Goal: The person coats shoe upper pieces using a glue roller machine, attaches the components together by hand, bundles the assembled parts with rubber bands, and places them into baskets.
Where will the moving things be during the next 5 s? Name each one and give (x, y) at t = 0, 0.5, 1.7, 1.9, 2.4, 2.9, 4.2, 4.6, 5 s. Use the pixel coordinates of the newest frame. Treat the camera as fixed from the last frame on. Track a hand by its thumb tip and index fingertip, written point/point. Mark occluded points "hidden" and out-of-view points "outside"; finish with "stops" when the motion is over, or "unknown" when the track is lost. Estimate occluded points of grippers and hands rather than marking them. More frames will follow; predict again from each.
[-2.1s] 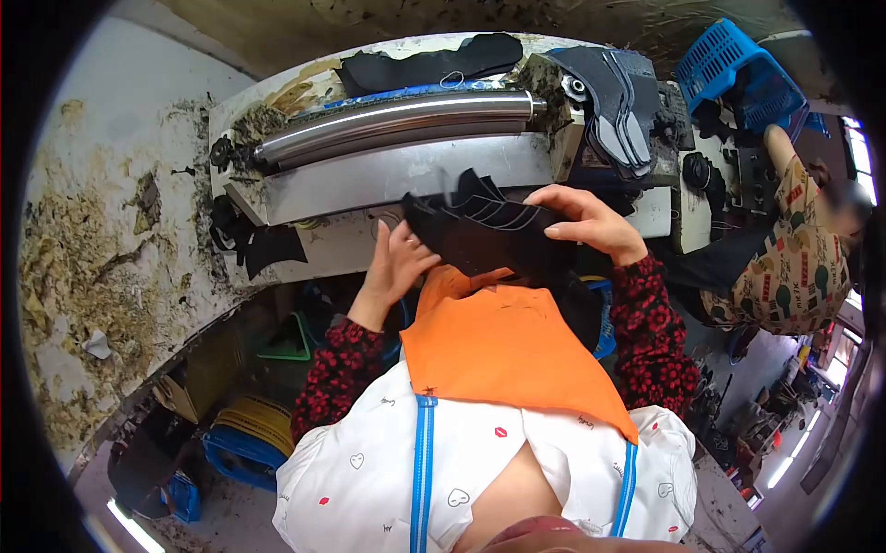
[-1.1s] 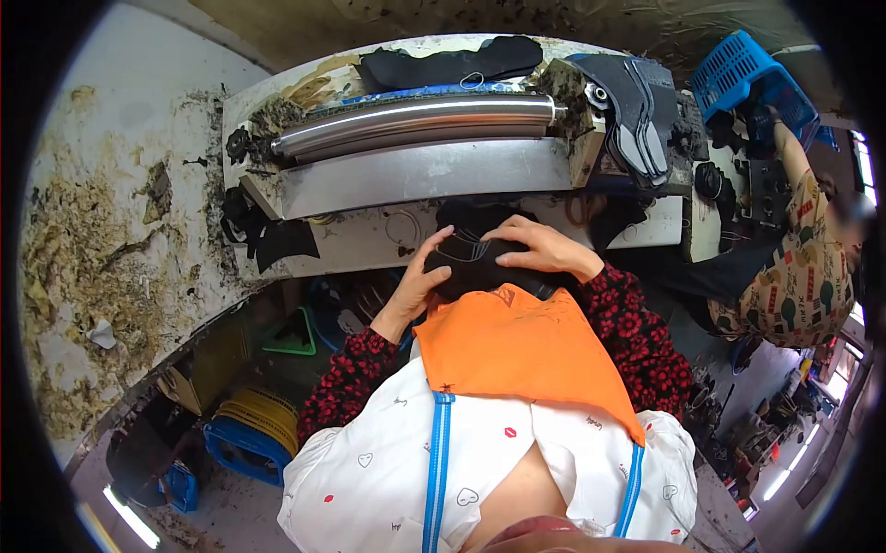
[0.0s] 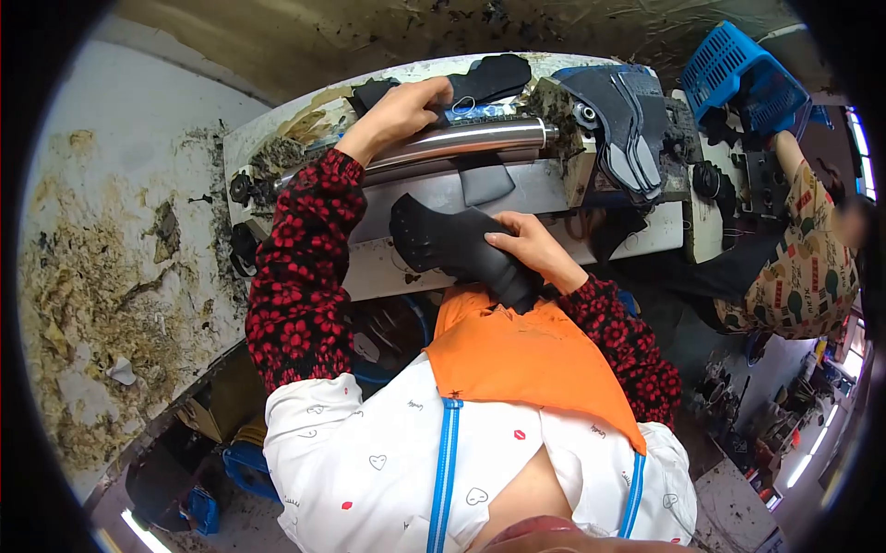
stack of black shoe upper pieces: (461, 249) (453, 248) (456, 251) (462, 255) (489, 267) (480, 243) (458, 235) (471, 245) (468, 218)
black shoe upper piece: (482, 180) (453, 113) (435, 109) (427, 109) (609, 47) (632, 108) (632, 108) hidden hidden
left hand: (440, 111)/(439, 115) (403, 123)/(407, 118) (388, 117)/(396, 112) (407, 86)/(414, 82) (657, 107)/(682, 106) (457, 94)/(453, 74) (420, 92)/(419, 92) (401, 115)/(406, 120) (398, 117)/(402, 108)
right hand: (491, 232)/(492, 236) (480, 228)/(478, 232) (475, 244)/(468, 241) (482, 248)/(475, 244) (494, 243)/(483, 231) (486, 234)/(483, 235) (455, 213)/(457, 213) (475, 226)/(474, 220) (484, 215)/(482, 215)

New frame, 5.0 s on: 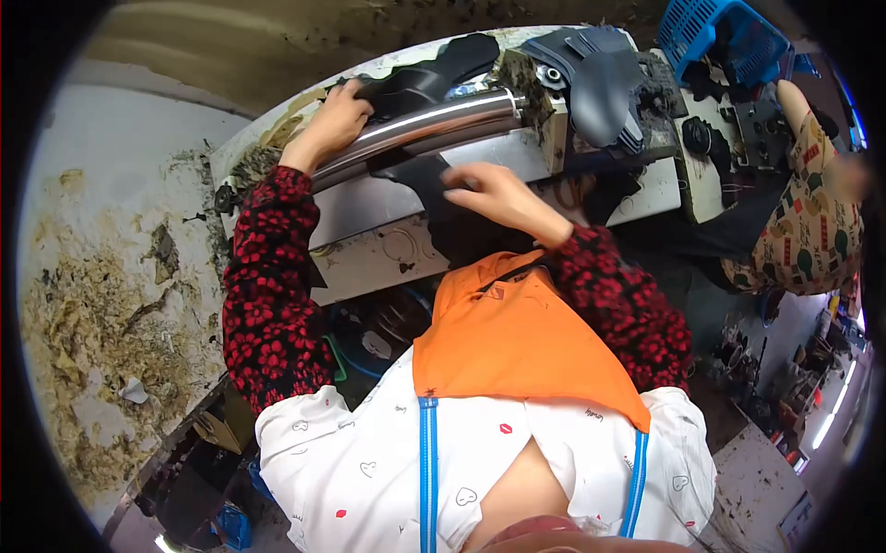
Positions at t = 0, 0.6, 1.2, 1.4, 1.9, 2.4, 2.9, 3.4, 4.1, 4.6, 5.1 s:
stack of black shoe upper pieces: (471, 243) (465, 234) (454, 230) (449, 229) (434, 224) (438, 214) (430, 214) (435, 246) (459, 295) (445, 229) (440, 230)
black shoe upper piece: (404, 91) (394, 81) (604, 71) stops
black shoe upper piece: hidden hidden hidden hidden hidden hidden (455, 171) (405, 90) (431, 219) hidden hidden
left hand: (364, 109)/(367, 100) (379, 53)/(401, 30) (648, 149)/(671, 136) (574, 224)/(593, 196) (389, 219)/(394, 195) (388, 118)/(385, 104) (401, 109)/(396, 109) (384, 87)/(390, 67) (395, 202)/(395, 176) (384, 118)/(377, 103) (390, 93)/(389, 97)
right hand: (455, 191)/(455, 193) (497, 238)/(494, 214) (494, 231)/(489, 218) (490, 240)/(481, 228) (469, 213)/(462, 207) (481, 203)/(481, 204) (475, 206)/(477, 205) (473, 254)/(460, 242) (497, 258)/(478, 256) (491, 243)/(479, 238) (484, 240)/(470, 230)

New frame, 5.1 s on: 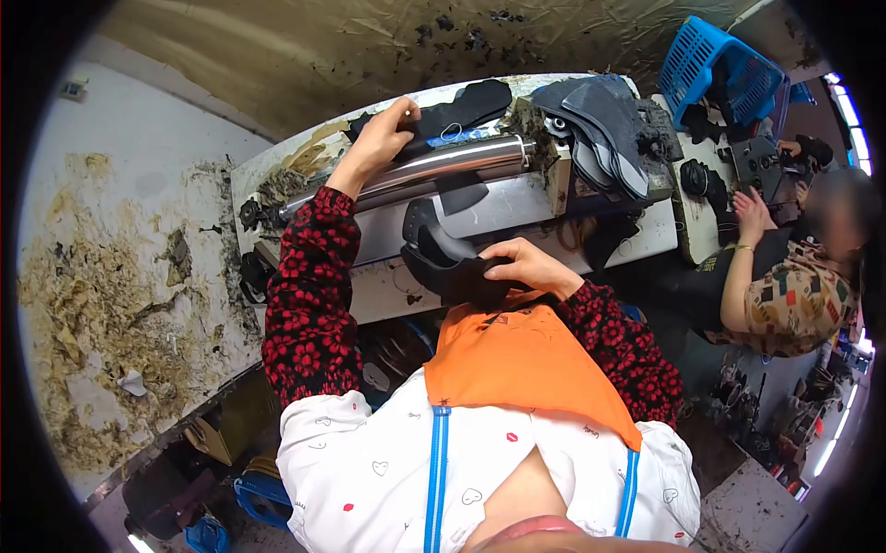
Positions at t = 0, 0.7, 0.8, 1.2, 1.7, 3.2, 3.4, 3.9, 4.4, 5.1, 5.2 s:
stack of black shoe upper pieces: (451, 263) (444, 262) (444, 260) (444, 258) (459, 264) (430, 264) (442, 242) (432, 245) hidden hidden hidden
black shoe upper piece: (422, 141) (427, 142) (418, 134) (395, 123) (507, 5) (585, 111) stops
black shoe upper piece: hidden hidden hidden hidden hidden (431, 135) (423, 132) (414, 135) (399, 133) hidden hidden
left hand: (412, 133)/(411, 136) (400, 133)/(403, 128) (393, 120)/(394, 121) (362, 91)/(367, 96) (542, 41)/(547, 24) (381, 151)/(388, 150) (390, 138)/(397, 136) (379, 140)/(387, 140) (377, 154)/(373, 151) (474, 25)/(477, 11) (567, 29)/(586, 25)
right hand: (490, 275)/(478, 265) (482, 263)/(476, 258) (482, 262)/(477, 259) (483, 258)/(478, 259) (488, 257)/(484, 259) (453, 258)/(453, 262) (455, 249)/(452, 252) (465, 252)/(451, 242) (400, 188)/(408, 150) (517, 274)/(518, 258) (511, 269)/(510, 242)

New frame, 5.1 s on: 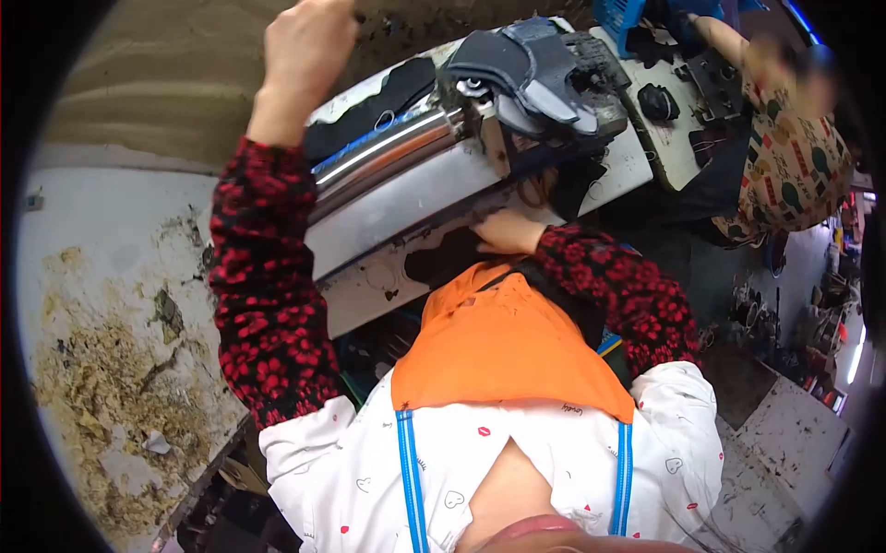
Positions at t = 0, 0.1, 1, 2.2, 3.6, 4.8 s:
stack of black shoe upper pieces: (446, 259) (446, 259) (450, 266) (441, 269) (426, 269) (430, 238)
left hand: (340, 18)/(338, 4) outside (453, 281)/(450, 251) (369, 273)/(380, 238) (382, 281)/(384, 256) (374, 129)/(378, 129)
right hand: (481, 246)/(479, 229) (475, 242)/(467, 215) (472, 264)/(456, 256) (455, 260)/(444, 253) (450, 252)/(425, 240) (446, 226)/(443, 226)

